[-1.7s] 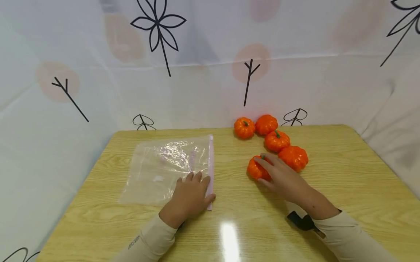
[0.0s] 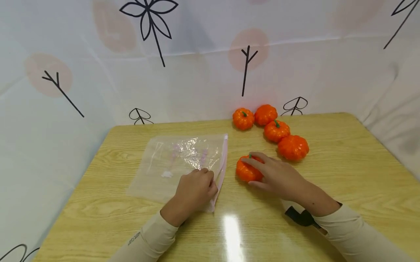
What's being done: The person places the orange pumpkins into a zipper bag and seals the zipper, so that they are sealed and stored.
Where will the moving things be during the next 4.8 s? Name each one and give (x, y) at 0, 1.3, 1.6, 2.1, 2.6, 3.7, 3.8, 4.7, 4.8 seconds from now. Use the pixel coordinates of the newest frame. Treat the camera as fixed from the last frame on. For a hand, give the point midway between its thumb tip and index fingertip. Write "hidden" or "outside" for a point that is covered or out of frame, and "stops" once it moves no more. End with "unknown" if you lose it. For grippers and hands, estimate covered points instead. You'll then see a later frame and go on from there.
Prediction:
clear zipper bag with pink seal: (182, 168) (192, 170) (196, 170) (197, 170) (200, 174) (200, 172) (200, 173) (199, 177) (199, 177)
small orange pumpkin: (249, 169) (241, 174) (241, 174) (241, 174) (241, 173) (239, 174) (239, 174) (235, 173) (234, 172)
left hand: (214, 186) (223, 184) (224, 182) (226, 182) (232, 187) (235, 191) (235, 191) (239, 195) (238, 195)
right hand: (252, 173) (244, 179) (244, 179) (244, 180) (244, 181) (246, 179) stops

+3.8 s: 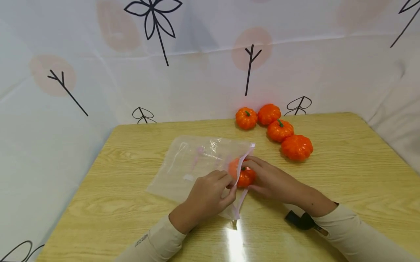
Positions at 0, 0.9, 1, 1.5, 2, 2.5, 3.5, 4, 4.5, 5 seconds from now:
clear zipper bag with pink seal: (203, 172) (203, 176) (202, 177) (196, 178) stops
small orange pumpkin: (242, 173) (237, 171) (236, 171) (230, 169) stops
small orange pumpkin: (297, 148) (297, 148) (297, 148) (297, 148) (297, 148) (296, 146) (300, 150) (295, 149) (288, 149) (283, 149)
right hand: (249, 178) (250, 175) (249, 175) (248, 173) (266, 154) (281, 148) (296, 153) (291, 151) (287, 147) (282, 145)

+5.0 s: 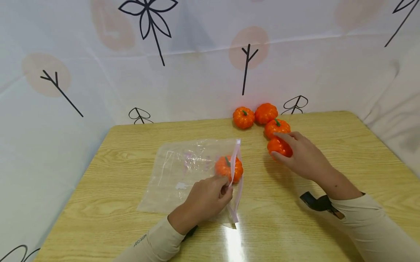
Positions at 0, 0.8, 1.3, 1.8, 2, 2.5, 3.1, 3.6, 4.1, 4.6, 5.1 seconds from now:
clear zipper bag with pink seal: (194, 178) (193, 179) (193, 178) (194, 178) (194, 178) (193, 179) (194, 179) (195, 181) (195, 182) (197, 186) (199, 186)
small orange pumpkin: (280, 148) (270, 152) (265, 157) (260, 163) (259, 165) (256, 168) (250, 170) (244, 172) (242, 171) (240, 170) (238, 170)
left hand: (233, 193) (233, 193) (233, 193) (233, 193) (233, 193) (233, 193) (234, 192) (236, 193) (239, 196) (242, 200) (244, 201)
right hand: (279, 145) (275, 146) (269, 151) (267, 157) (267, 161) (263, 164) (258, 168) (254, 173) stops

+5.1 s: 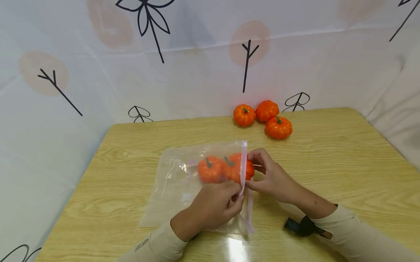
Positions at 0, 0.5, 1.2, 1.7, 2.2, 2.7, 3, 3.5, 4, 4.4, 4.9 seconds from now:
small orange pumpkin: (239, 169) (238, 168) (237, 170) (232, 172) (222, 169) stops
small orange pumpkin: (279, 128) (279, 128) (279, 128) (279, 128) (279, 128) (279, 128) (277, 128) (277, 128) (272, 133) (270, 139) (266, 146)
right hand: (252, 171) (253, 172) (253, 173) (249, 173) (249, 172) (271, 140) (279, 130) (281, 125) (279, 134) (276, 138) (273, 147)

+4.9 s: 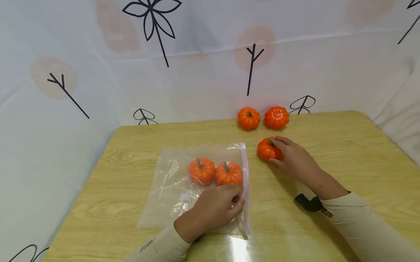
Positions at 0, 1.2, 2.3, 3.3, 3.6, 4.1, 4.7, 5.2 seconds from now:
small orange pumpkin: (270, 150) (261, 169) (248, 176) (240, 174) (239, 174) (237, 173) (236, 173) (234, 176)
right hand: (277, 150) (267, 172) (254, 177) (248, 179) (247, 180) (243, 177) stops

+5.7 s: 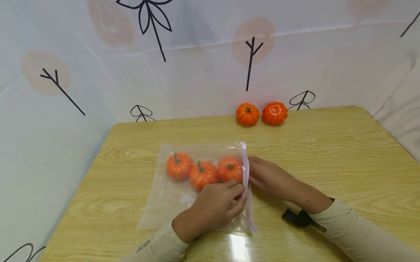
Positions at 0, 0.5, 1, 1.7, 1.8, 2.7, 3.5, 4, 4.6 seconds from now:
small orange pumpkin: (247, 114) (247, 114) (247, 114) (246, 114) (246, 114) (248, 127) (260, 146) (262, 155) (261, 181)
right hand: (246, 168) (258, 159) (266, 134) (255, 115) (253, 115) (253, 128) (266, 147) (268, 157) (263, 182)

